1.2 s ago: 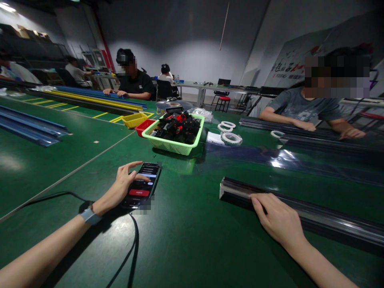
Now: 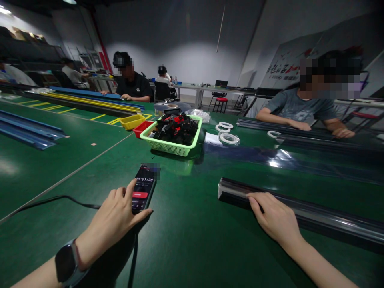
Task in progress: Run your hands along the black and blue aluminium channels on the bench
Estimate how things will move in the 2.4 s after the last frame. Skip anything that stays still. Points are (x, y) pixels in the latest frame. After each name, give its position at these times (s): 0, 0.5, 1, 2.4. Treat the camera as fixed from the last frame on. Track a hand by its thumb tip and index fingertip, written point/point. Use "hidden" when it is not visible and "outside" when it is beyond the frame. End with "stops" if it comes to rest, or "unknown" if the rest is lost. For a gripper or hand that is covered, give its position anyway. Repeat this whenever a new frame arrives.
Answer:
black smartphone: (142, 189) (139, 183) (138, 179) (137, 179)
left hand: (149, 210)/(136, 179) (145, 200)/(133, 175) (144, 196)/(131, 174) (130, 186)/(122, 176)

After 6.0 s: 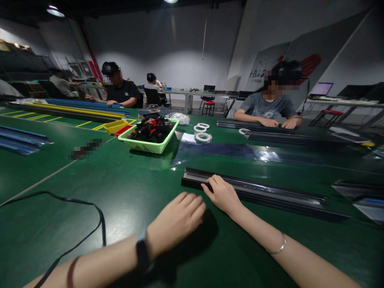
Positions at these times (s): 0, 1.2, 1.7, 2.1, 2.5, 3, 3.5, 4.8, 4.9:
right hand: (205, 186)/(209, 185) (217, 196)/(224, 194) (222, 200)/(228, 198) (222, 200)/(230, 200) (222, 200)/(226, 196) (221, 199)/(229, 199) (221, 200)/(227, 197) (221, 198)/(222, 189) (221, 198)/(222, 189)

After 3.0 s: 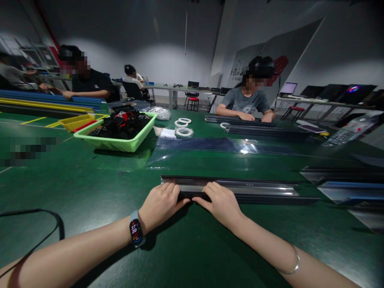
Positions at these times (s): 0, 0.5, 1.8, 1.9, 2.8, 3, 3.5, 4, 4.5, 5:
right hand: (197, 199)/(206, 197) (197, 199)/(203, 195) (197, 198)/(198, 187) stops

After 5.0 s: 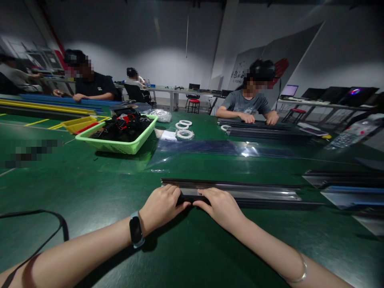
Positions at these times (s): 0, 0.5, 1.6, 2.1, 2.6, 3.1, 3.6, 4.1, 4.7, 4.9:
black aluminium channel: (236, 194) (236, 194) (236, 194) (235, 193) (234, 192) (234, 193) (228, 193) (225, 193) (221, 191) (222, 191)
right hand: (197, 203)/(199, 193) (198, 203)/(197, 191) (197, 203)/(202, 196) (198, 200)/(202, 193) (195, 200)/(200, 194) (197, 201)/(206, 196) stops

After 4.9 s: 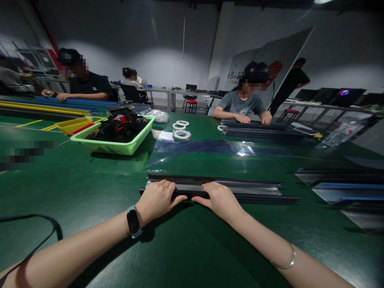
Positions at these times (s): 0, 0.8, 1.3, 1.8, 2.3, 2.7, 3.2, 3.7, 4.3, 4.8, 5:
black aluminium channel: (217, 190) (216, 190) (212, 189) (212, 189) (212, 189) (212, 190) (208, 190) stops
right hand: (196, 199)/(203, 193) (193, 200)/(203, 194) (198, 200)/(210, 194) (197, 200)/(210, 194) (197, 200)/(211, 194) (199, 201)/(211, 194) (198, 198)/(206, 189) (197, 197)/(206, 191) (197, 198)/(208, 194) stops

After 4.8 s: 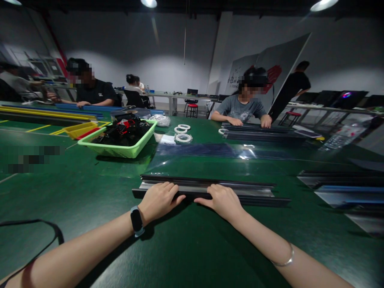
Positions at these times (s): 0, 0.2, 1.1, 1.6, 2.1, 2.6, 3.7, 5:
black aluminium channel: (209, 191) (209, 191) (205, 192) (205, 192) (202, 191) (201, 192) (193, 190) (187, 190)

